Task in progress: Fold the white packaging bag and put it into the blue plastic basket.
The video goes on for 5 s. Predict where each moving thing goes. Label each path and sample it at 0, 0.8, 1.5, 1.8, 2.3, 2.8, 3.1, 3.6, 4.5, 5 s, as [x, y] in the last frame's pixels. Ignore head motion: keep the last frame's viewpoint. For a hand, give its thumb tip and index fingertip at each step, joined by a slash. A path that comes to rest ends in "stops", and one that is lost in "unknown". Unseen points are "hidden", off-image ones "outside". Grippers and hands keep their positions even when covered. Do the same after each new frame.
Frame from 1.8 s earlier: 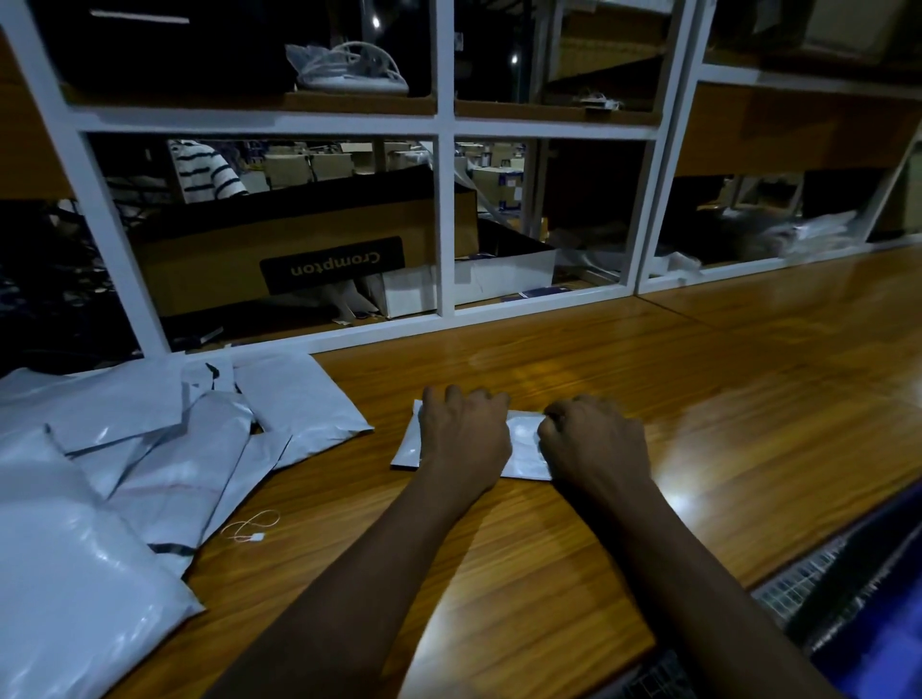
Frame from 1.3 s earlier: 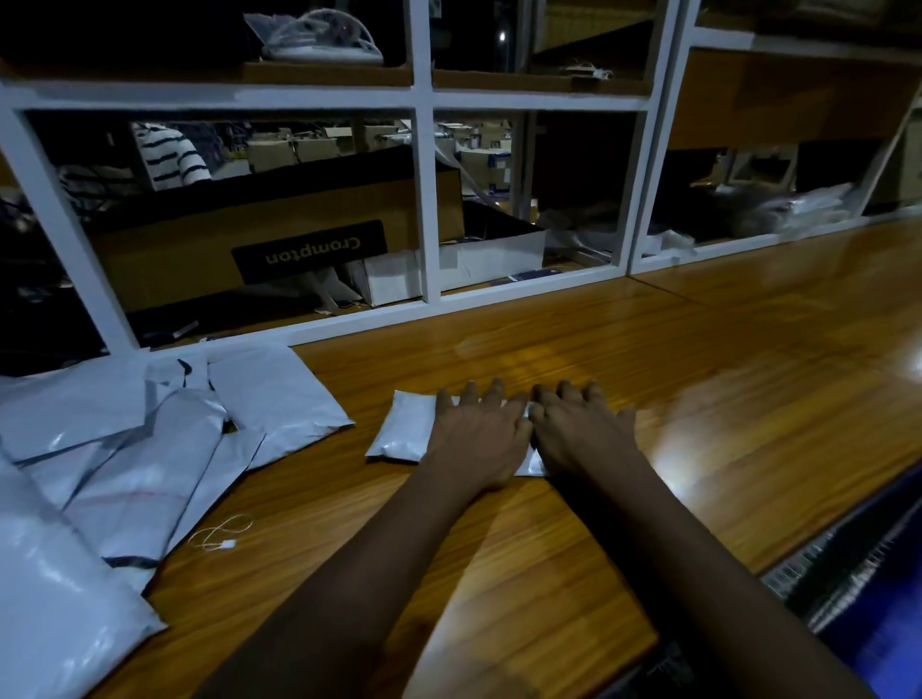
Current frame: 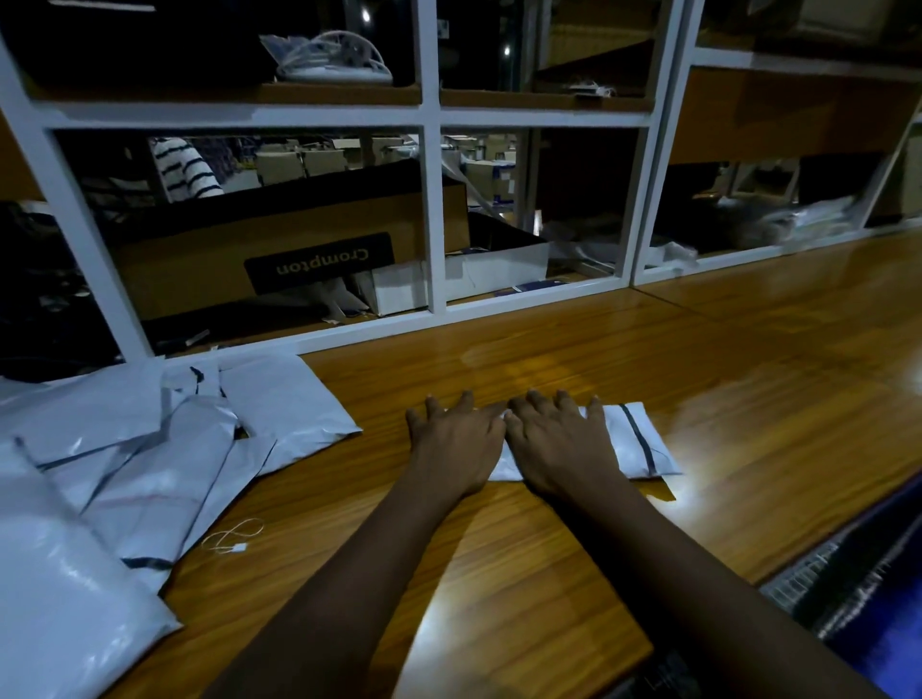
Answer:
white packaging bag with black stripe: [547, 442] [550, 446] [540, 454] [537, 473] [529, 462] [528, 448] [531, 446] [536, 451] [532, 467] [747, 446]
left hand: [496, 419]/[503, 396] [520, 432]/[523, 402] [537, 471]/[505, 406] [517, 426]/[504, 388] [518, 406]/[500, 378] [517, 415]/[492, 385] [511, 424]/[514, 397] [516, 447]/[478, 399] [466, 448]/[454, 408] [579, 436]/[564, 390]
right hand: [513, 427]/[521, 416] [536, 447]/[539, 405] [526, 473]/[545, 412] [568, 446]/[574, 449] [523, 430]/[545, 408] [516, 459]/[530, 415] [525, 456]/[534, 441] [513, 476]/[530, 405] [511, 501]/[507, 419] [655, 473]/[670, 369]

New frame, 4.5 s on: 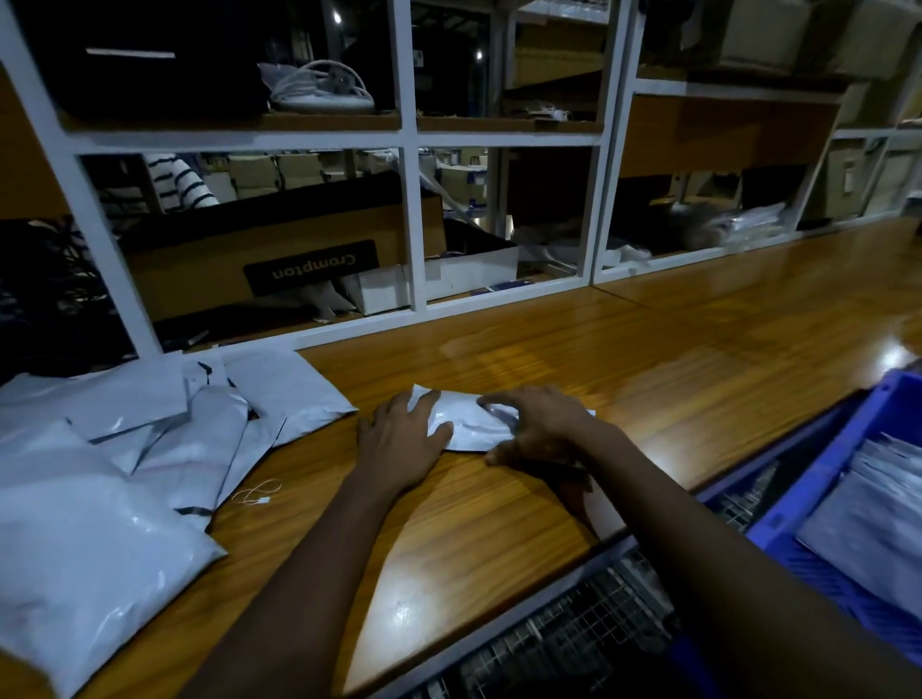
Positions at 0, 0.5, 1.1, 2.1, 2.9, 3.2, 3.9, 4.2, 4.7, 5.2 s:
white packaging bag with black stripe: [497, 424] [640, 393] outside outside outside outside hidden hidden hidden hidden
plain white packaging bag: [287, 392] [287, 392] [287, 392] [287, 392] [287, 392] [287, 392] [283, 391] [339, 392] [414, 397] [442, 423]
left hand: [446, 420]/[436, 389] [535, 402]/[524, 369] [704, 443]/[702, 417] [704, 443]/[701, 414] [653, 410]/[657, 397] [495, 381]/[493, 373] [353, 399]/[340, 380] [381, 403]/[384, 382] [401, 406]/[394, 371] [418, 390]/[414, 382]
right hand: [483, 459]/[480, 396] [593, 428]/[605, 349] outside [885, 584]/[913, 502] [760, 411]/[754, 375] [555, 388]/[552, 360] [439, 389]/[444, 369] [443, 388]/[447, 370] [446, 384]/[447, 373] [444, 414]/[456, 419]

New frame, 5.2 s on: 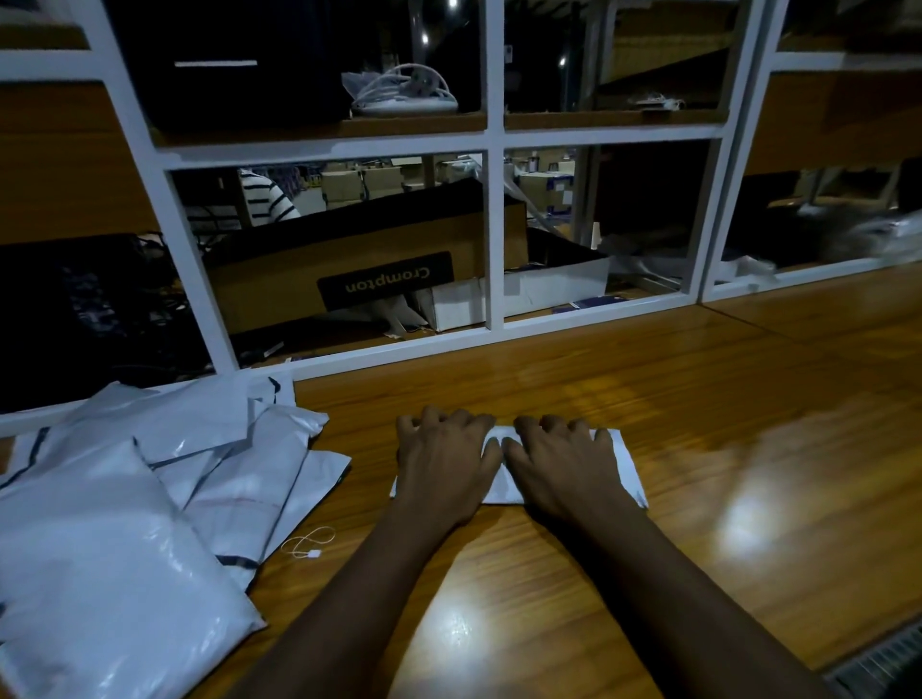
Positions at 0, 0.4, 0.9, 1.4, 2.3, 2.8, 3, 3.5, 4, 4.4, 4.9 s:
plain white packaging bag: [519, 466] [527, 469] [523, 461] [527, 466] [528, 458] [561, 461] [573, 465] [571, 458] [547, 463] stops
left hand: [495, 433]/[489, 419] [502, 444]/[492, 423] [502, 430]/[491, 410] [509, 443]/[508, 413] [535, 455]/[540, 419] [522, 431]/[510, 421] [524, 442]/[521, 427] [522, 437]/[524, 413] [530, 441]/[534, 417] [531, 442]/[535, 416] [553, 463]/[555, 423]
right hand: [524, 462]/[536, 465] [515, 455]/[520, 434] [517, 434]/[515, 404] [517, 451]/[517, 424] [542, 446]/[546, 431] [556, 432]/[557, 442] [541, 454]/[542, 445] [538, 446]/[543, 450] [549, 448]/[551, 440] [550, 446]/[546, 429] [546, 476]/[564, 426]

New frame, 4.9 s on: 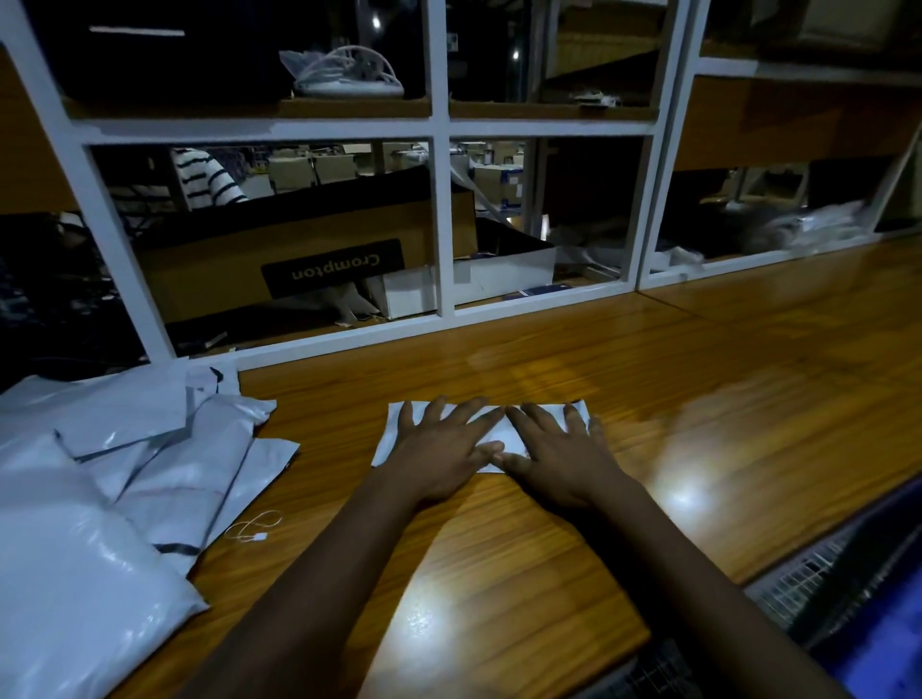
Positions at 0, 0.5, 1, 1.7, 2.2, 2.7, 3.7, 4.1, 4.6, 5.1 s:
plain white packaging bag: [490, 437] [501, 457] [505, 452] [516, 448] [518, 449] [517, 450] [506, 470] [507, 468] [637, 452] outside
left hand: [498, 439]/[500, 402] [503, 431]/[497, 434] [505, 427]/[503, 401] [481, 435]/[473, 422] [482, 426]/[481, 399] [499, 444]/[481, 402] [455, 464]/[446, 410] [451, 457]/[446, 407] [499, 444]/[495, 404] [799, 480]/[792, 446]
right hand: [491, 450]/[509, 404] [520, 440]/[521, 426] [514, 431]/[516, 426] [492, 444]/[490, 423] [492, 450]/[487, 405] [474, 475]/[488, 410] [505, 487]/[521, 434] [489, 501]/[483, 417] [548, 474]/[573, 390] outside

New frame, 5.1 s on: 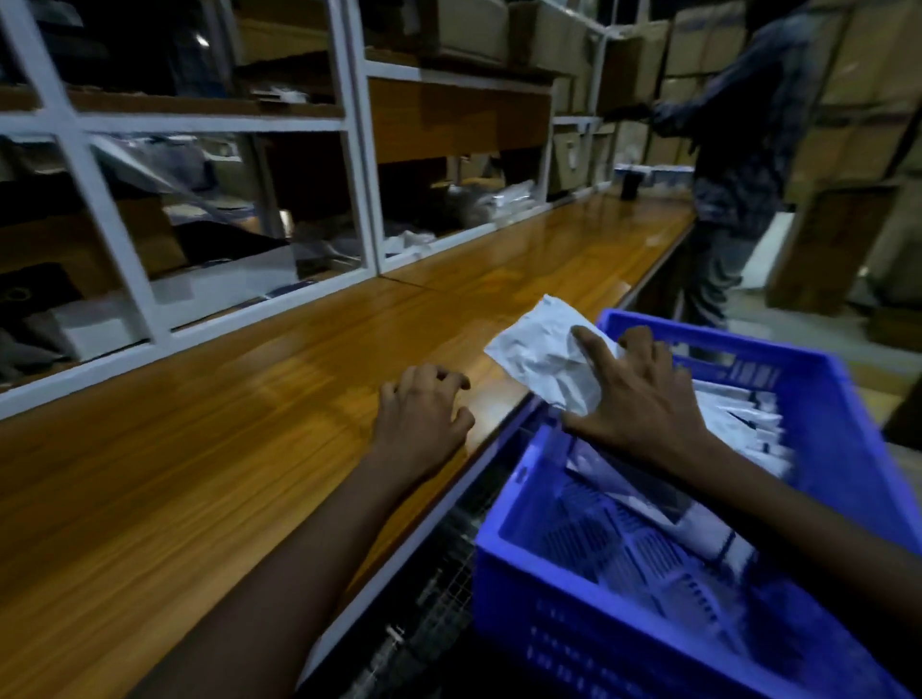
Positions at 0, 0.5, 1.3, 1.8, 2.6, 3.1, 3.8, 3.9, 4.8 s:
plain white packaging bag: [605, 382] [672, 480] [667, 479] [675, 469] hidden hidden hidden hidden hidden
white packaging bag with black stripe: outside outside outside outside outside outside [34, 493] [74, 480] [172, 447]
left hand: [469, 404]/[465, 380] [483, 405]/[481, 384] [483, 406]/[481, 384] [411, 393]/[415, 386] outside outside [98, 490]/[67, 467] [107, 484]/[86, 466] [127, 453]/[123, 424]
right hand: [547, 412]/[581, 330] [632, 535]/[635, 446] [618, 492]/[628, 418] [476, 379]/[474, 339] [69, 509]/[94, 480] [79, 501]/[96, 479] [158, 431]/[156, 421] [155, 431]/[152, 418] [126, 452]/[148, 435]

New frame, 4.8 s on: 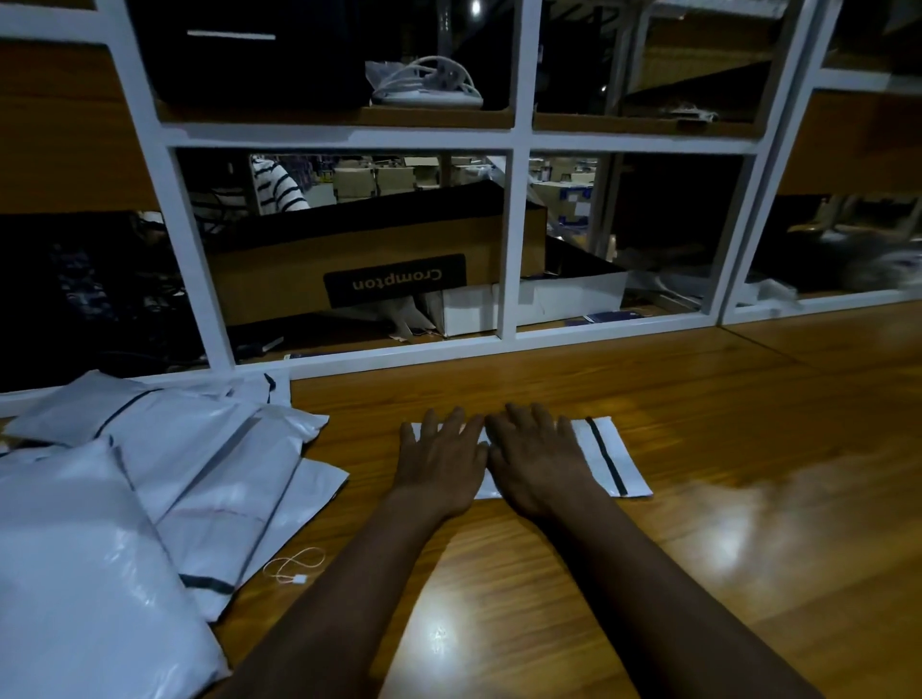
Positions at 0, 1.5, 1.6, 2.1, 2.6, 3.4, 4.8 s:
white packaging bag with black stripe: [530, 458] [523, 454] [526, 464] [526, 458] [522, 456] [560, 462] [558, 466]
left hand: [482, 439]/[480, 409] [516, 433]/[514, 402] [516, 440]/[516, 410] [521, 434]/[521, 407] [545, 431]/[542, 405] [523, 430]/[517, 404] [535, 447]/[537, 422]
right hand: [487, 441]/[495, 427] [526, 436]/[526, 402] [530, 445]/[531, 409] [526, 439]/[527, 411] [552, 435]/[558, 403] [534, 436]/[531, 405] [531, 466]/[545, 421]

